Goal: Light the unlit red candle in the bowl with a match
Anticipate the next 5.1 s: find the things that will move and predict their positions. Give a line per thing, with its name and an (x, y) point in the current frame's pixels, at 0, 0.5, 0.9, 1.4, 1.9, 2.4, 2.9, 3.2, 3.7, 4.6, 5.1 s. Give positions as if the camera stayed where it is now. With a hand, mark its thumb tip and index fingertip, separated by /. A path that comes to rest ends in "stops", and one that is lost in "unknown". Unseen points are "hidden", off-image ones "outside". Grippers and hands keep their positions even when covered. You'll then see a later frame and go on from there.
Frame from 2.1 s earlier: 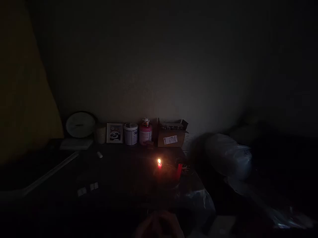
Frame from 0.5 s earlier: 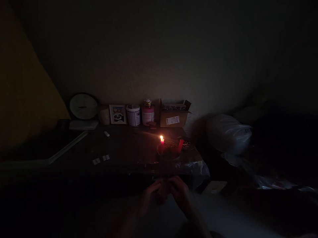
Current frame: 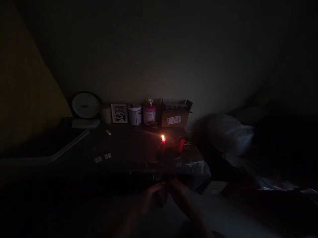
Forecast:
small brown matchbox: (162, 194) (162, 195) (164, 192) (164, 191) (161, 183) stops
left hand: (163, 185)/(166, 191) (166, 188)/(170, 187) (164, 185)/(169, 180) (163, 185)/(169, 179) (158, 180)/(162, 173) (158, 180)/(162, 172) (160, 180)/(161, 179) (159, 177)/(162, 174) (162, 179)/(164, 176) (162, 181)/(164, 177) (165, 179)/(166, 178)
right hand: (171, 188)/(167, 189) (171, 189)/(169, 190) (174, 185)/(170, 185) (173, 181)/(172, 181) (167, 185)/(167, 176) (164, 191)/(166, 175) (164, 189)/(165, 179) (166, 184)/(166, 177) (171, 180)/(169, 176) (175, 176)/(175, 174) (172, 181)/(169, 179)

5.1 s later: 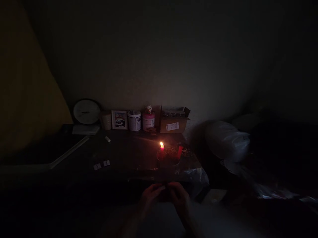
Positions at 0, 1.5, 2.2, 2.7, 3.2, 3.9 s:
small brown matchbox: (160, 190) (158, 187) (162, 187) (156, 188) (136, 189) (138, 190)
wooden matchstick: (168, 187) (184, 177) (179, 180) (185, 173) (187, 167) (189, 159)
left hand: (163, 187)/(164, 186) (160, 183)/(159, 183) (164, 182)/(163, 181) (156, 183)/(155, 182) (134, 186)/(134, 186) (140, 191)/(139, 188)
right hand: (170, 189)/(168, 187) (189, 179)/(186, 177) (181, 188)/(177, 185) (192, 176)/(187, 175) unknown

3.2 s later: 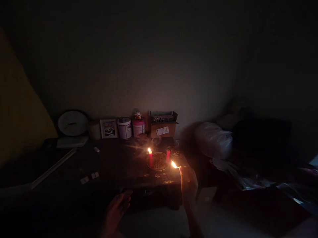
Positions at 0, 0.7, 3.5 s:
wooden matchstick: (173, 169) (175, 161) (188, 151)

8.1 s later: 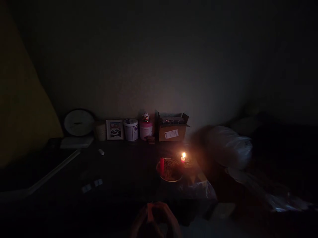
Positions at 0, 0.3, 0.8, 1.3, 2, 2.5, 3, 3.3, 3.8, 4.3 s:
small brown matchbox: (150, 212) (152, 211) (153, 210) (156, 219) (155, 226) (156, 229) (156, 229) (154, 224) (155, 221) (153, 220)
left hand: (146, 208)/(149, 203) (145, 207)/(149, 201) (150, 206)/(153, 199) (152, 209)/(157, 203) (155, 213)/(157, 214) (156, 218)/(158, 221) (155, 220)/(159, 210) (152, 215)/(155, 206) (151, 216)/(154, 204) (148, 216)/(152, 202)
right hand: (151, 221)/(150, 210) (155, 222)/(151, 210) (156, 221)/(153, 209) (162, 208)/(160, 210) (163, 216)/(159, 220) (163, 218)/(161, 221) (164, 220)/(163, 223) (166, 215)/(162, 215) (166, 208)/(166, 211) (167, 208)/(167, 206)

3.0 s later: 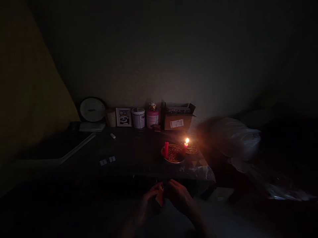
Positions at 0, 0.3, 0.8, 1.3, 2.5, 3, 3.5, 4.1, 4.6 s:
small brown matchbox: (160, 196) (159, 193) (159, 191) (158, 189) (156, 188) (160, 184) (159, 186) (156, 185) (160, 183)
left hand: (159, 190)/(163, 184) (157, 186)/(160, 180) (156, 187)/(158, 179) (154, 186)/(157, 177) (153, 185)/(155, 177) (158, 187)/(157, 178) (158, 186)/(157, 181) (154, 183)/(157, 179) (158, 182)/(159, 180)
right hand: (167, 191)/(165, 193) (168, 187)/(166, 187) (169, 181)/(169, 184) (170, 181)/(170, 181) (160, 197)/(160, 178) (162, 189)/(162, 181) (163, 188)/(162, 180) (173, 176)/(171, 175) (173, 176)/(171, 176)

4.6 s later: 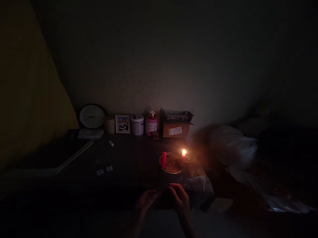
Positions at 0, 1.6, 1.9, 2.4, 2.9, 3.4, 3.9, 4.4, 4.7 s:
small brown matchbox: (157, 195) (152, 191) (143, 187) (140, 194) stops
wooden matchstick: (165, 187) hidden (184, 175) (182, 168) (180, 167) (178, 164) (175, 160) (170, 157) (168, 154)
left hand: (155, 194)/(156, 191) (152, 188)/(152, 187) (142, 184)/(143, 183) (141, 187)/(140, 185) stops

